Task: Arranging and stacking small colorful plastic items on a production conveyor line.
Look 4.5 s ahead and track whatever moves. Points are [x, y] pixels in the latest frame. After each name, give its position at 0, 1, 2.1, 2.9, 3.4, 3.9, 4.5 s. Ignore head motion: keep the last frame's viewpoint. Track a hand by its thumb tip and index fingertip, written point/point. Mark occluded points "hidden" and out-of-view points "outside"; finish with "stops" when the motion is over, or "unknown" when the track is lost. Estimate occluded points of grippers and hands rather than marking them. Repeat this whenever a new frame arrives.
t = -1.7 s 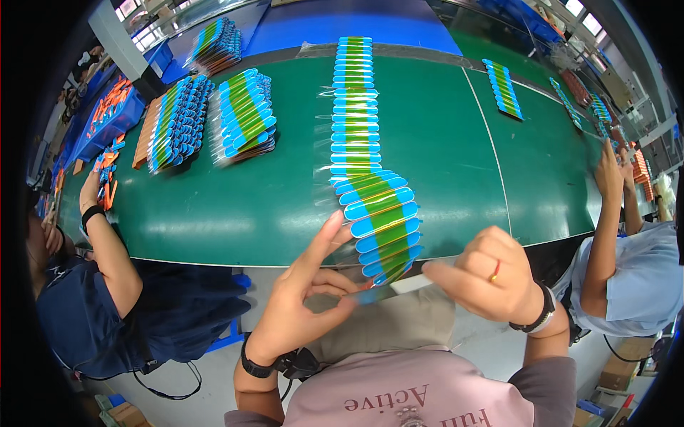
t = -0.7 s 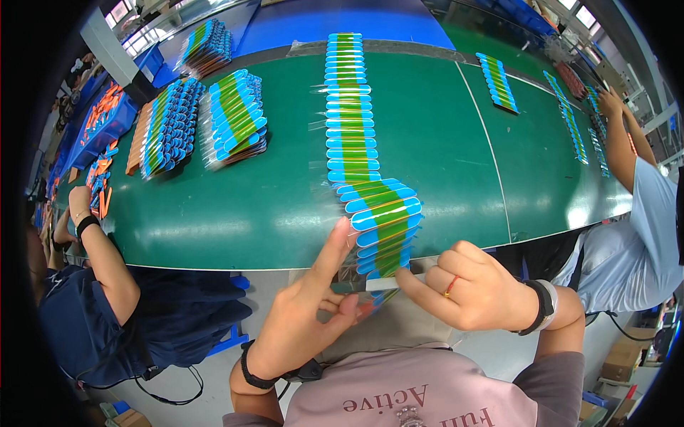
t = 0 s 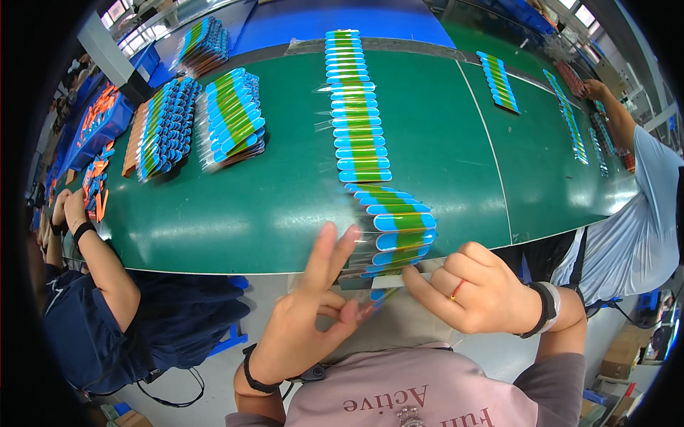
white-handled blade knife: [376, 282] [391, 168] hidden [409, 221] [430, 201] [372, 214] [410, 129]
blue-green strip of sticks: [379, 297] [364, 326] [233, 121] [231, 111] stops
blue-green strip of sticks: [398, 226] [411, 192] hidden [406, 222] [376, 232] [386, 255] [399, 261]
blue-green strip of sticks: [358, 132] [399, 80] hidden [391, 98] [360, 123] [371, 143] [393, 144]
blue-green strip of sticks: [345, 57] [355, 25] hidden [380, 29] [345, 43] [352, 46] [366, 42]
left hand: [355, 309]/[326, 220] [332, 339]/[328, 305] [195, 106]/[213, 100] [253, 139]/[249, 84] [343, 224]/[344, 178] [347, 234]/[355, 185] [359, 254]/[372, 190]
right hand: [436, 288]/[414, 270] [427, 185]/[415, 166] unknown

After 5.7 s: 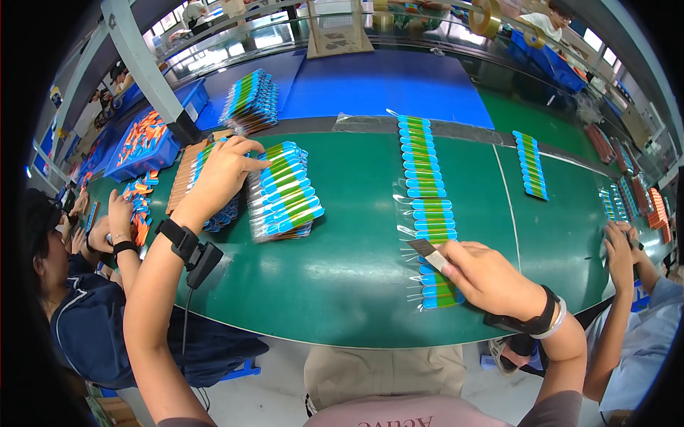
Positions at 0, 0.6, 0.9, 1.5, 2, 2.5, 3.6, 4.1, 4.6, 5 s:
white-handled blade knife: [432, 255] [409, 344] [430, 276] [398, 291] [419, 227] [425, 251] [424, 256] [430, 237] [490, 260] [490, 260]
blue-green strip of sticks: [437, 253] [417, 313] [411, 324] [410, 328] [423, 346] [282, 186] [281, 178] [281, 158] stops
blue-green strip of sticks: [420, 157] [409, 209] [404, 224] [407, 232] [418, 240] [421, 251] [424, 248] [418, 249] [399, 301] [401, 313]
blue-green strip of sticks: [530, 164] [530, 164] [530, 164] [530, 164] [530, 164] [530, 164] [530, 164] [530, 164] [531, 163] [503, 181]
left hand: [247, 169]/[263, 165] [383, 290]/[396, 250] [378, 307]/[388, 257] [382, 322]/[392, 259] [395, 343]/[416, 289] [242, 159]/[251, 146] [283, 231]/[318, 202] [373, 290]/[391, 255] [391, 349]/[410, 328] [404, 339]/[418, 316]
right hand: [446, 267]/[446, 260] [436, 345]/[413, 325] [457, 289]/[445, 277] [436, 303]/[416, 287] [441, 237]/[438, 228] [443, 260]/[435, 248] [445, 263]/[432, 247] [446, 253]/[442, 247] [535, 164]/[533, 143] [519, 174]/[521, 155]

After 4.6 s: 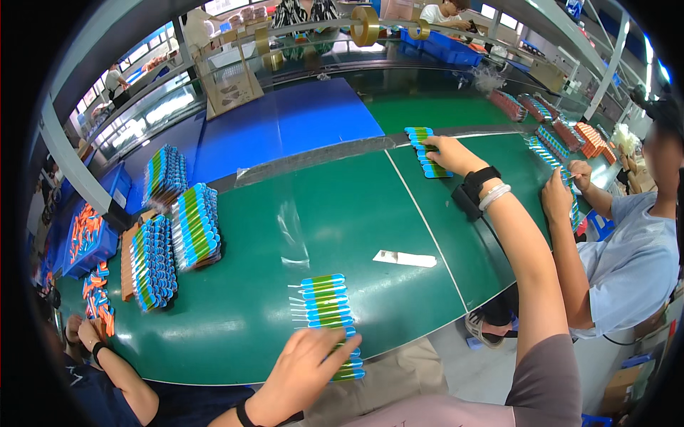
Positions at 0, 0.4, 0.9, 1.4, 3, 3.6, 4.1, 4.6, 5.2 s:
blue-green strip of sticks: [331, 323] [341, 336] [357, 335] [362, 332] [372, 338] [373, 336] [372, 336] [369, 342] [346, 339]
blue-green strip of sticks: [429, 153] [395, 182] [369, 230] [363, 237] [335, 277] [327, 275] [320, 239] [321, 248] [320, 246]
blue-green strip of sticks: hidden hidden hidden hidden [354, 226] [354, 226] [354, 226] [354, 226] [322, 172]
left hand: [344, 369]/[351, 345] [350, 356]/[352, 332] [354, 348]/[343, 308] [357, 348]/[340, 308] [365, 357]/[337, 318] [364, 353]/[337, 314] [364, 355]/[338, 315] [385, 384]/[337, 322] [292, 263]/[302, 230]
right hand: [431, 152]/[424, 134] [408, 170]/[405, 151] [360, 240]/[360, 232] [356, 241]/[359, 217] [327, 294]/[330, 280] [321, 282]/[316, 267] [305, 187]/[297, 192] [322, 187]/[315, 174] [322, 154]/[327, 148]

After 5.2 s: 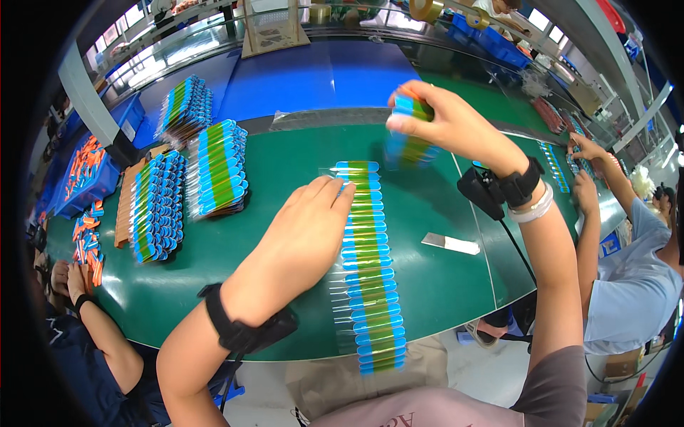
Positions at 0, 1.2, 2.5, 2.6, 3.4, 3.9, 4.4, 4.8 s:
blue-green strip of sticks: [409, 130] [350, 139] [344, 129] [344, 129] [348, 126] [348, 132] [346, 133] [350, 137]
blue-green strip of sticks: [480, 136] [480, 136] [480, 136] [480, 136] [476, 136] [357, 76] [336, 92] [341, 74]
left hand: [337, 225]/[357, 190] [355, 219]/[355, 184] [357, 226]/[357, 192] [357, 226]/[357, 191] [343, 200]/[351, 183] [337, 135]/[345, 107] [339, 139]/[340, 110] [345, 143]/[344, 111]
right hand: [398, 112]/[401, 107] [346, 162]/[351, 151] [345, 97]/[339, 92] [347, 97]/[341, 91] [473, 116]/[477, 108] [354, 76]/[356, 83] [332, 100]/[337, 95] [343, 68]/[339, 66]

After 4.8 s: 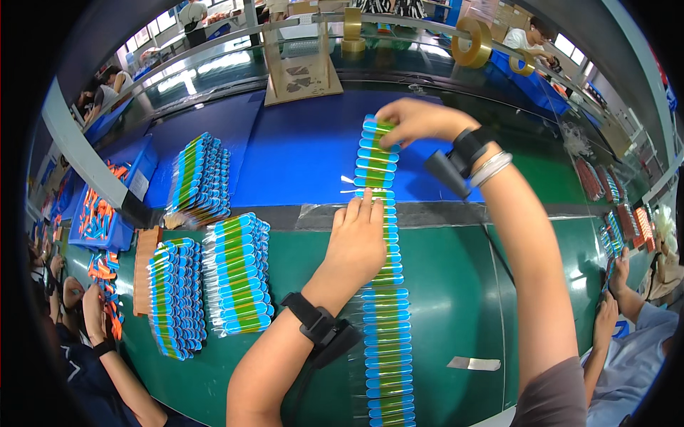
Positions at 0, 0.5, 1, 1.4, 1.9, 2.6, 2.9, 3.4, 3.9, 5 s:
white-handled blade knife: [473, 364] [473, 364] [473, 364] [473, 364] [473, 363] [473, 363] [475, 349] [419, 425] outside outside
blue-green strip of sticks: [392, 411] [392, 411] outside outside outside outside outside outside outside [269, 387]
blue-green strip of sticks: [387, 339] [387, 339] [337, 406] [347, 421] [360, 416] [398, 385] [396, 390] [404, 407] [409, 407] [410, 425]
blue-green strip of sticks: [385, 239] [394, 237] [367, 305] [322, 402] [331, 391] [410, 404] [410, 404] [410, 404] [410, 404] [403, 399]
blue-green strip of sticks: [376, 153] [380, 148] [294, 234] [304, 274] [330, 348] [410, 339] [410, 339] [410, 339] [410, 339] [396, 352]
left hand: [377, 238]/[378, 200] [383, 237]/[382, 200] [347, 309]/[377, 275] [376, 257]/[376, 235] [280, 224]/[299, 202] outside outside/[363, 408] outside/[377, 419] outside/[384, 422] [221, 373]/[243, 373]
right hand: [380, 146]/[374, 138] [376, 116]/[378, 111] [383, 179]/[363, 147] [370, 403]/[353, 378] [360, 405]/[344, 391] [478, 373]/[490, 357] [492, 365]/[501, 354] outside/[442, 424] outside outside

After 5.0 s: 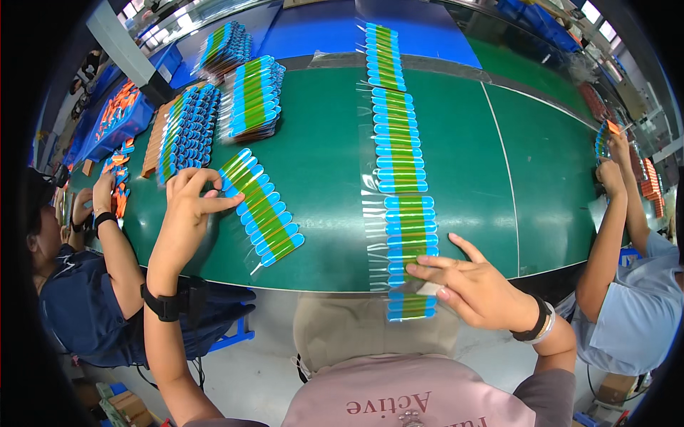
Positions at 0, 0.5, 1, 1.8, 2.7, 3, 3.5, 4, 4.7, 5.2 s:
white-handled blade knife: [423, 287] [434, 291] [431, 305] [448, 288] [407, 242] [420, 225] [429, 171] [444, 196] [446, 199] [431, 260]
blue-green strip of sticks: [261, 208] [287, 241] [350, 222] [275, 216] [270, 217] [270, 217] [270, 217] hidden hidden hidden
blue-green strip of sticks: [411, 256] [421, 262] [425, 267] [438, 262] [428, 278] [434, 276] [393, 304] [259, 224] [269, 206] [265, 210]
blue-green strip of sticks: [398, 141] [411, 149] [426, 156] [435, 154] [422, 171] [416, 163] [438, 182] [443, 199] [441, 195] [434, 235]
blue-green strip of sticks: [384, 57] [397, 63] [413, 68] [419, 70] [405, 67] [392, 53] [414, 88] [413, 92] [411, 90] [408, 118]
left hand: [215, 198]/[237, 198] [245, 230]/[258, 230] [325, 238]/[319, 230] [269, 270]/[275, 201] [390, 271]/[390, 206] [395, 287]/[391, 202] [380, 311]/[397, 238] [230, 185]/[238, 172] [240, 177]/[251, 163] [226, 186]/[248, 171]
right hand: [441, 289]/[421, 276] [452, 296]/[428, 282] [452, 309]/[429, 294] [467, 296]/[451, 284] [464, 255]/[448, 239] [461, 245]/[445, 228] [449, 193]/[442, 185] [464, 213]/[454, 206] [463, 214]/[461, 211] [455, 266]/[435, 250]

